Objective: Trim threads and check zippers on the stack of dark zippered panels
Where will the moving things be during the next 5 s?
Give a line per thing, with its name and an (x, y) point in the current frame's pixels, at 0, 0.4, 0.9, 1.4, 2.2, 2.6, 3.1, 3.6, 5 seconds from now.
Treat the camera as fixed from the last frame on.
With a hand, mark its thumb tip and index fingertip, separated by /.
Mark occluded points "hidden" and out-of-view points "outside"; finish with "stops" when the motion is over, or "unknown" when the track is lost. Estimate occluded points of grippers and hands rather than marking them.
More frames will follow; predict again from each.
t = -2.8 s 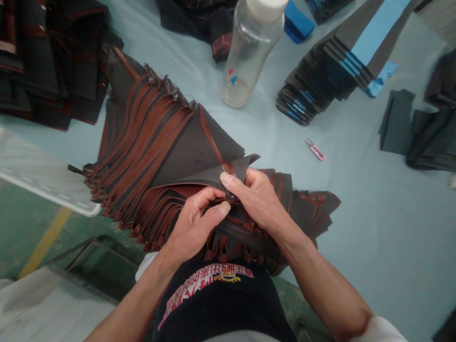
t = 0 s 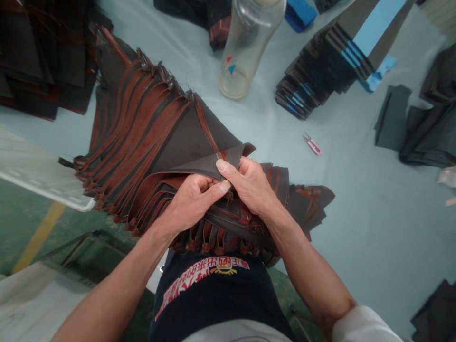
dark zippered panel with red-brown trim: (213, 165) (214, 160) (212, 161) (212, 161) (220, 191) (219, 202) stops
dark zippered panel with red-brown trim: (194, 135) (194, 135) (194, 135) (194, 135) (194, 135) (191, 151) (195, 145) (207, 156) (215, 177)
left hand: (236, 187)/(227, 196) (231, 176)/(220, 195) (213, 169)/(202, 190) (214, 167)/(217, 186) (228, 194)/(232, 176) (222, 183)/(227, 171) (173, 134)/(172, 131) (186, 165)/(187, 158) (225, 204)/(230, 205)
right hand: (214, 159)/(218, 171) (216, 154)/(221, 172) (215, 174)/(233, 185) (227, 172)/(233, 185) (245, 206)/(253, 217) (204, 115)/(199, 106) (207, 139)/(201, 141) (226, 165)/(219, 173) (214, 182)/(220, 192)

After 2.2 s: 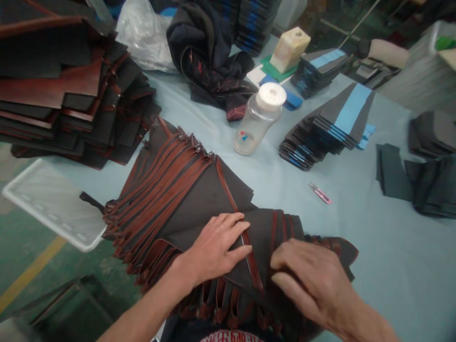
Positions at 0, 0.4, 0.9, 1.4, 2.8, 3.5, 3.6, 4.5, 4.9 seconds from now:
dark zippered panel with red-brown trim: (239, 242) (238, 255) stops
dark zippered panel with red-brown trim: (212, 193) (210, 197) (216, 194) (228, 208) (237, 230) (236, 227) (237, 227) (236, 218) (234, 219)
left hand: (247, 245)/(249, 225) (240, 233)/(244, 220) (200, 186)/(198, 182) (212, 217)/(213, 210) (251, 264)/(254, 262) (242, 255)/(247, 258) (242, 256)/(246, 257) (244, 234)/(239, 242) (247, 235)/(236, 245)
right hand: (270, 266)/(277, 279) (224, 168)/(220, 161) (227, 190)/(222, 191) (247, 219)/(241, 227) (240, 238)/(242, 246) (239, 237)/(240, 239) (239, 236)/(239, 240) (254, 239)/(256, 252) (244, 243)/(249, 252)

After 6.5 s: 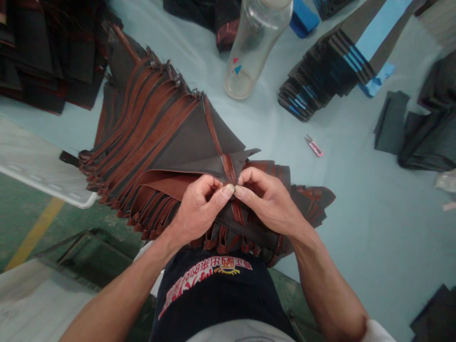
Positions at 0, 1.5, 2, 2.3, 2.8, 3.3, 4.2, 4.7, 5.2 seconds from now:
dark zippered panel with red-brown trim: (221, 167) (221, 160) (212, 179) stops
dark zippered panel with red-brown trim: (199, 133) (199, 133) (199, 133) (185, 132) (194, 125) (212, 135) (212, 152) (213, 163) (213, 166)
left hand: (233, 187)/(223, 196) (223, 178)/(221, 198) (236, 222)/(241, 219) (176, 145)/(180, 152) (174, 117)/(190, 118) (202, 149)/(204, 157) (224, 182)/(224, 184) unknown
right hand: (227, 189)/(239, 192) (244, 166)/(250, 189) (213, 118)/(209, 109) (213, 120)/(212, 121) (218, 147)/(222, 150) (229, 161)/(231, 164) (208, 161)/(215, 176) (212, 171)/(225, 186) (211, 174)/(227, 187)

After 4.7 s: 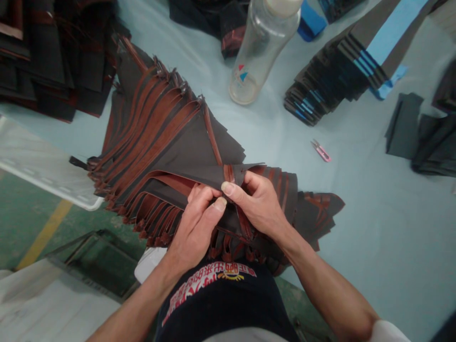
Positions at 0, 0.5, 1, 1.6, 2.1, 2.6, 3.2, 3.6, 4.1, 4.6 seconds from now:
dark zippered panel with red-brown trim: (221, 177) (220, 178) (220, 174) (218, 166) (216, 169) (211, 176) (210, 208) stops
dark zippered panel with red-brown trim: (201, 143) (201, 143) (201, 143) (201, 143) (201, 143) (201, 143) (200, 146) (204, 141) (208, 162) (205, 158)
right hand: (219, 183)/(231, 195) (218, 185)/(233, 196) (224, 170)/(236, 191) (225, 178)/(237, 190) (234, 130)/(243, 151) (207, 125)/(211, 120) (211, 124)/(213, 127) (217, 141)/(211, 143) (214, 156)/(208, 155) (210, 166)/(214, 172)

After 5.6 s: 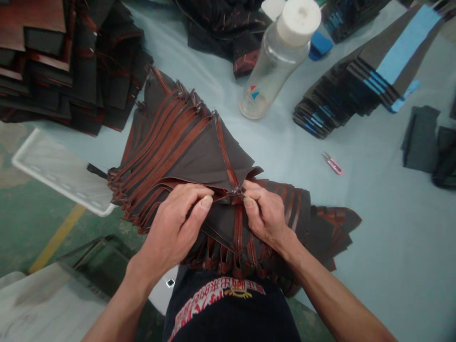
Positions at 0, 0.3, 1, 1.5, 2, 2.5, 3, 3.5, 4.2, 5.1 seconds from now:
dark zippered panel with red-brown trim: (225, 182) (226, 180) (225, 187) (224, 187) (224, 187) (225, 186) (225, 184) (225, 183) (221, 175) (226, 211)
left hand: (207, 198)/(213, 198) (231, 204)/(235, 202) (232, 212)/(237, 212) (233, 210)/(237, 210) (229, 208)/(231, 212) (239, 211)/(236, 215) (238, 197)/(232, 210) (231, 188)/(226, 206) (224, 183)/(221, 207) (194, 146)/(195, 140)
right hand: (247, 198)/(239, 204) (247, 201)/(239, 207) (223, 190)/(231, 203) (224, 190)/(230, 203) (224, 191)/(230, 203) (231, 185)/(233, 201) (243, 188)/(242, 207) (234, 194)/(240, 210) (235, 190)/(241, 209) (214, 179)/(220, 182)

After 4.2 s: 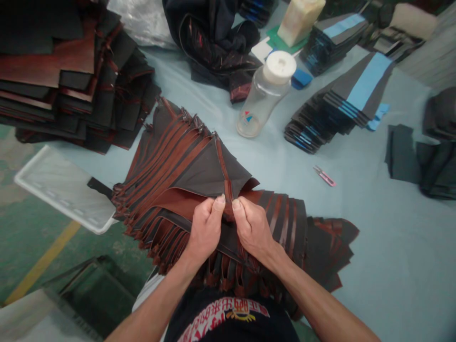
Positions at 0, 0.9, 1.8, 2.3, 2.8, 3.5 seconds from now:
dark zippered panel with red-brown trim: (222, 188) (224, 222) stops
dark zippered panel with red-brown trim: (210, 161) (210, 161) (220, 165) (221, 183) stops
left hand: (225, 196)/(222, 218) (197, 162)/(198, 157) (222, 162)/(223, 165) (221, 198)/(227, 200) (231, 208)/(229, 206) (229, 207)/(229, 205)
right hand: (235, 202)/(241, 220) (215, 192)/(221, 195) (223, 160)/(224, 159) (234, 176)/(236, 198) (226, 175)/(224, 187) (225, 180)/(223, 191)

